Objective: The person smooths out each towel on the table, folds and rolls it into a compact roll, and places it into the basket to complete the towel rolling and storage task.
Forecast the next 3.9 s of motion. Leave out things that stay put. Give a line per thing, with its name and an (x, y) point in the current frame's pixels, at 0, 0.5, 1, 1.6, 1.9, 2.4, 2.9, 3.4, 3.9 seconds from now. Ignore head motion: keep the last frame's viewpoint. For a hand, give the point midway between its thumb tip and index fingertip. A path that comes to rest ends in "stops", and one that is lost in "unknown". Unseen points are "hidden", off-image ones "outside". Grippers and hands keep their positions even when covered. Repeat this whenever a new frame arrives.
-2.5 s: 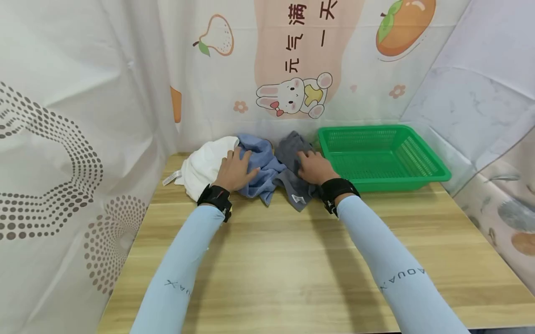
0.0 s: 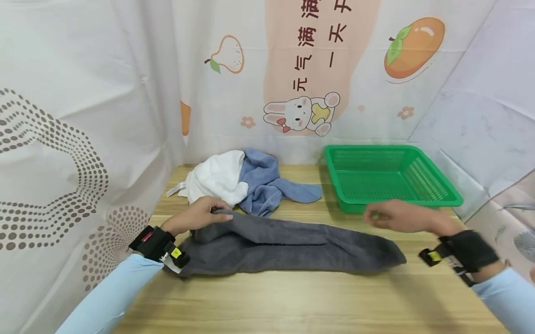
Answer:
dark gray towel: (288, 247) (280, 253) (308, 236) (306, 265) (310, 257) (309, 264) (305, 274) stops
left hand: (235, 219) (202, 252) (171, 226) (194, 211) (192, 207) (174, 220) (192, 231) (189, 235) (188, 240)
right hand: (373, 226) (351, 244) (423, 215) (417, 215) (417, 218) (446, 245) unknown

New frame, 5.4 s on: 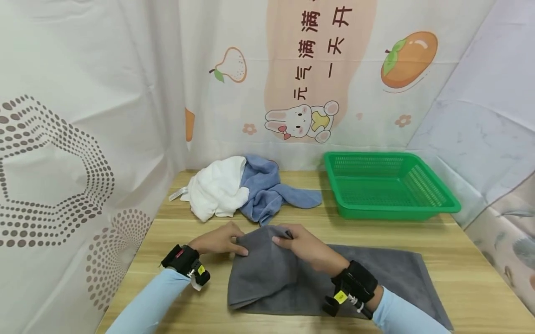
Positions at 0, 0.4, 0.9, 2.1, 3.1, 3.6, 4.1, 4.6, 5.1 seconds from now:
dark gray towel: (305, 278) (289, 268) (296, 263) (288, 267) (299, 247) (306, 245) (307, 243) (306, 239) (306, 238)
left hand: (250, 256) (231, 256) (236, 255) (246, 266) (291, 290) (289, 300) (290, 299) (292, 271) (291, 286)
right hand: (274, 238) (299, 224) (339, 218) (322, 247) (302, 227) (323, 305) (334, 292) (337, 280) (333, 288)

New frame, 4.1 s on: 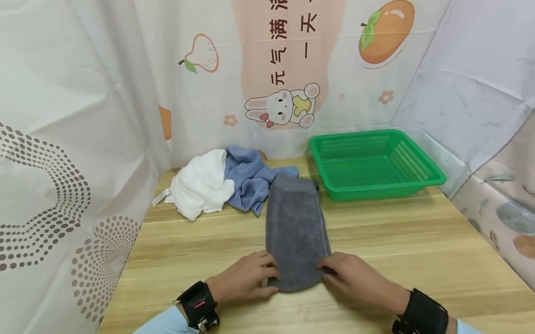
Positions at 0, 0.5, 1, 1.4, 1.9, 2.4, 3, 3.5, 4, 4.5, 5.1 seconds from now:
left hand: (283, 289) (283, 261) (284, 275) (283, 267) (280, 262) (278, 265) (278, 263) (279, 254) (280, 263) (278, 254) (278, 255)
right hand: (325, 277) (328, 265) (325, 274) (324, 265) (321, 258) (319, 259) (320, 259) (322, 252) (322, 254) stops

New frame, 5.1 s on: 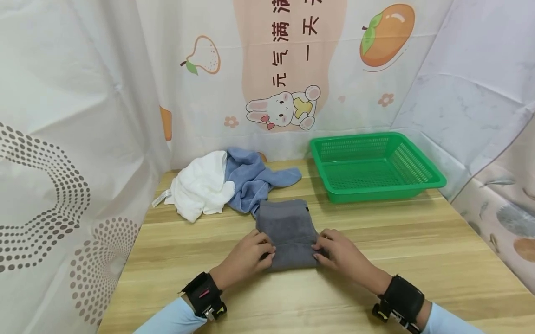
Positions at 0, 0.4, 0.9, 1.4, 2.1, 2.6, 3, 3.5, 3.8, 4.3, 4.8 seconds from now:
left hand: (280, 257) (281, 263) (279, 249) (277, 244) (277, 245) (275, 242) (276, 251) (276, 246) (276, 240) (276, 240) (282, 241)
right hand: (320, 257) (320, 258) (320, 250) (319, 245) (313, 246) (311, 239) (312, 246) (310, 244) (309, 242) (306, 244) (305, 239)

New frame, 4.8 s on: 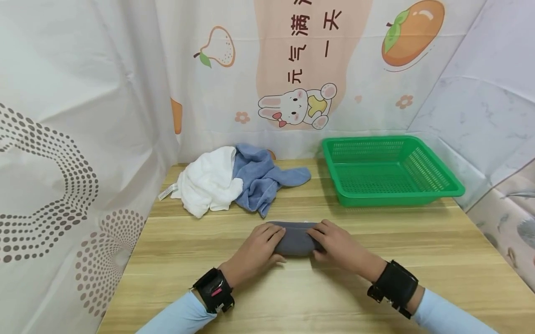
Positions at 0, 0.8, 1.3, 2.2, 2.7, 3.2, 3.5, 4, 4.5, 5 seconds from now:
dark gray towel: (295, 240) (293, 245) (293, 250) (297, 244) (296, 244) (296, 245) (293, 247) (327, 214) (357, 178) (352, 169)
left hand: (291, 244) (291, 249) (291, 257) (291, 248) (294, 250) (297, 251) (293, 251) (292, 229) (353, 201) (357, 199)
right hand: (315, 243) (303, 251) (307, 257) (305, 246) (307, 248) (306, 248) (309, 252) (343, 220) (372, 185) (367, 178)

